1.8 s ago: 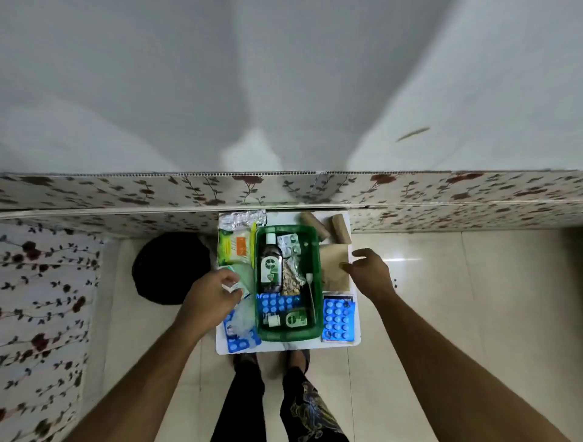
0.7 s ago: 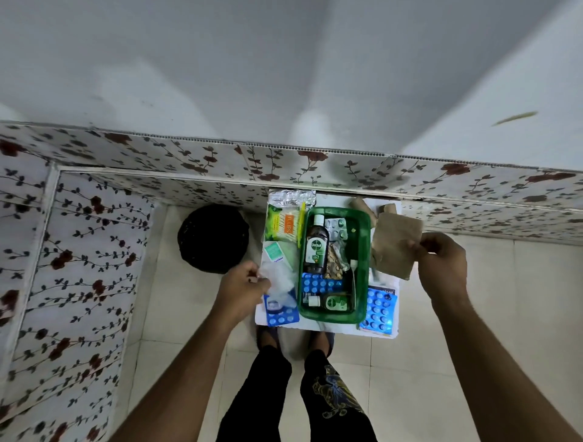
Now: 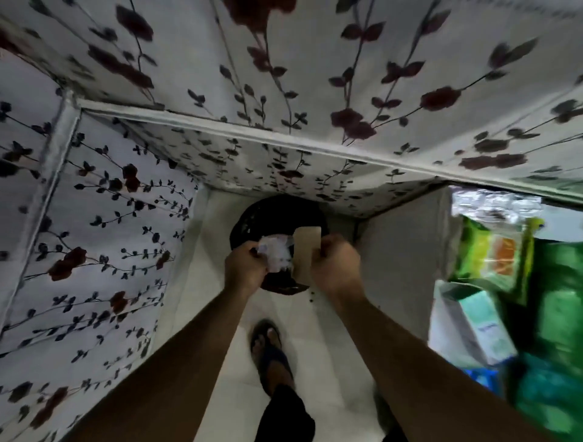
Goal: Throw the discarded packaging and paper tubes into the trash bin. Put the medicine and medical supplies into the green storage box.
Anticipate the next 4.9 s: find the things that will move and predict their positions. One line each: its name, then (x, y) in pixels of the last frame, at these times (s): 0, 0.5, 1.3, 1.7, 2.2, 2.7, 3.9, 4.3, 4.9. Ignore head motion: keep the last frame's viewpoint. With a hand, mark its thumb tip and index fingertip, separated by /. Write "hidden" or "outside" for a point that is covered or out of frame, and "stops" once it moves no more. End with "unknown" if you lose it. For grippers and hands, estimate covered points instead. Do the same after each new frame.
clear plastic wrapper: (274, 252) (275, 234) stops
brown paper piece: (306, 254) (282, 250) stops
small green and white medicine box: (487, 326) (487, 326) (477, 323) (497, 334) outside outside stops
white gauze roll: hidden hidden outside outside outside outside (574, 286) stops
small tape roll: (441, 397) (441, 397) (441, 397) (441, 397) (441, 397) (441, 397) (440, 392) (478, 392) outside
left hand: (265, 257)/(267, 256) (265, 261)/(260, 256) (508, 368)/(466, 289) (540, 387)/(491, 294) outside outside (480, 434)/(478, 387) (536, 432)/(523, 385) outside
right hand: (317, 250)/(315, 255) (314, 255)/(314, 249) outside outside outside outside outside outside outside

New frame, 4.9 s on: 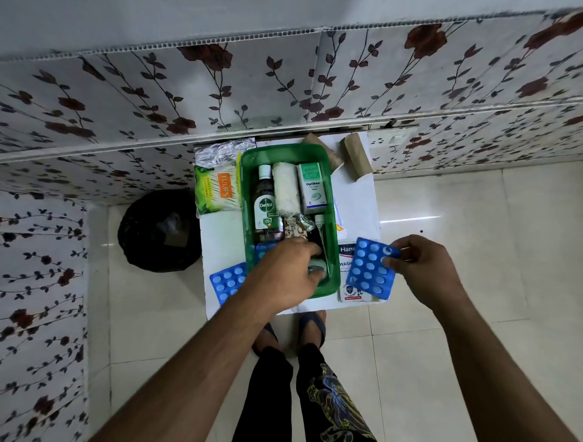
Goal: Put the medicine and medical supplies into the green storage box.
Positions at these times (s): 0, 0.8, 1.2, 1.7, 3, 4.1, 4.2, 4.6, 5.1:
blue pill blister pack: (373, 268) (274, 261) (260, 259) stops
blue pill blister pack: (230, 283) (230, 283) (231, 292) (229, 292) (293, 260) stops
Hansaplast plaster packet: (353, 275) (353, 275) (353, 275) (358, 273) (392, 226) (265, 197) stops
yellow-green cotton swab packet: (219, 187) (219, 187) (219, 187) (219, 187) (219, 187) (219, 186) (223, 187) (227, 188) (295, 249)
brown bandage roll: (357, 155) (357, 155) (357, 155) (357, 155) (357, 155) (357, 155) (357, 154) (351, 152) (367, 180)
left hand: (317, 268)/(318, 254) (211, 270)/(214, 258) (230, 290)/(214, 268) (225, 290)/(213, 281) (257, 207)/(265, 198) (208, 205)/(206, 177) (218, 209)/(211, 169) (220, 214)/(213, 171) (287, 283)/(278, 231)
right hand: (388, 259)/(393, 251) (307, 249)/(290, 235) (355, 231)/(352, 211) (355, 273)/(378, 244) (412, 209)/(416, 197) (357, 158)/(364, 143) (360, 163)/(371, 150) (348, 157)/(357, 162) (363, 192)/(367, 182)

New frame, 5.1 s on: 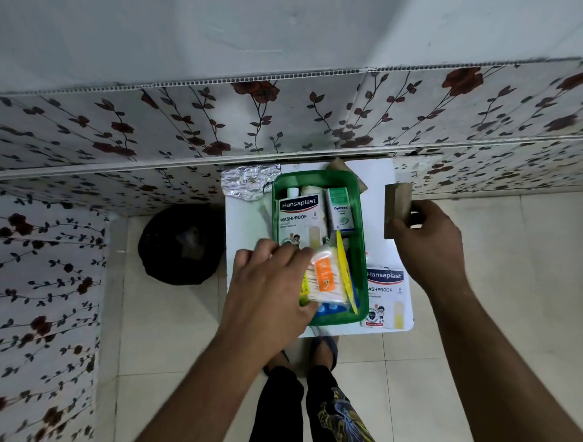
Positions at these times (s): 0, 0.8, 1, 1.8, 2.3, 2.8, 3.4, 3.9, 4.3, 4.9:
brown bandage roll: (398, 209) (351, 200) (336, 195) (339, 202) stops
brown bandage roll: (348, 173) (348, 173) (348, 173) (348, 173) (342, 168) (376, 181) (371, 205) (303, 209) (290, 215) (290, 215)
silver foil pill strip: (250, 180) (250, 180) (250, 180) (254, 181) (251, 180) (274, 214) (307, 215) stops
left hand: (319, 309)/(311, 257) (315, 289)/(312, 260) (293, 259)/(293, 241) (250, 205)/(241, 187) (247, 186)/(223, 173) (247, 192)/(254, 157) (313, 249)/(303, 210) (247, 226)/(259, 214) (259, 226)/(270, 216) (346, 235)/(361, 230)
right hand: (395, 221)/(398, 211) (344, 208)/(364, 189) (332, 210)/(352, 188) (378, 177)/(380, 173) (358, 178)/(354, 176) (383, 190)/(384, 184) (382, 213)/(381, 211) (303, 205)/(315, 235) (372, 216)/(371, 214) (409, 296)/(417, 291)

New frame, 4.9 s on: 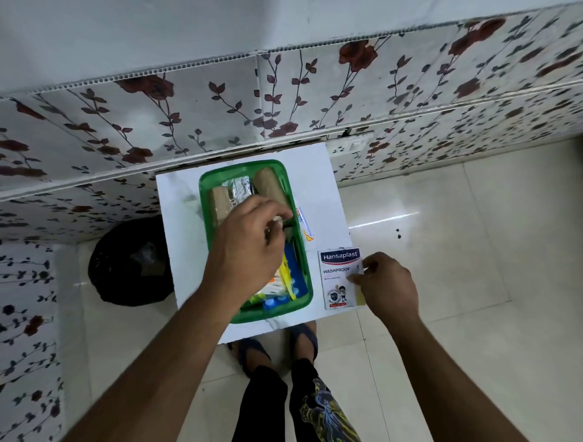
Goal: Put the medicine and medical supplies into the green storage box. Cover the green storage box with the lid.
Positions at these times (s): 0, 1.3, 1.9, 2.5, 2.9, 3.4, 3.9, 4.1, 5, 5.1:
Hansaplast plaster packet: (341, 278) (251, 276) (251, 276) (251, 276) (251, 276) (251, 276) (251, 276) hidden hidden hidden
white ointment tube: (304, 224) (304, 224) (311, 237) (237, 199) (242, 207) (242, 207) (242, 207) hidden hidden hidden
green storage box: (256, 241) (256, 241) (256, 241) (256, 241) (257, 242) (296, 226) (257, 242) (256, 243) (252, 248) (254, 248)
green lid with yellow label: hidden hidden hidden hidden hidden (233, 246) (201, 205) (223, 245) (251, 245) (253, 245)
left hand: (273, 222)/(287, 214) (215, 214)/(226, 197) (177, 224)/(181, 204) (205, 258)/(185, 231) (213, 259)/(221, 251) (209, 255)/(205, 266) (234, 250)/(207, 264) (282, 264)/(266, 268) (237, 254)/(218, 220) (237, 253)/(221, 222)
right hand: (357, 272)/(364, 266) (302, 224)/(309, 219) (307, 236)/(314, 233) (247, 209)/(250, 203) (289, 229)/(297, 230) (345, 226)/(342, 238) (290, 237)/(286, 240) (317, 239)/(300, 239) (290, 237)/(283, 220) (289, 239)/(282, 220)

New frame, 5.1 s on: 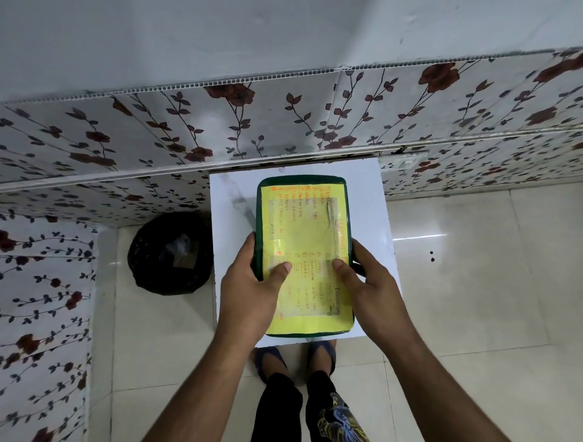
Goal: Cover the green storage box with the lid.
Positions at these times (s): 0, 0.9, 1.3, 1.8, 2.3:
left hand: (288, 261)/(276, 229) (265, 168)/(278, 185) (262, 177)/(265, 183) (295, 314)/(282, 276) (297, 314)/(282, 278)
right hand: (341, 254)/(335, 234) (337, 170)/(322, 182) (339, 184)/(335, 185) (331, 306)/(335, 256) (330, 310)/(336, 266)

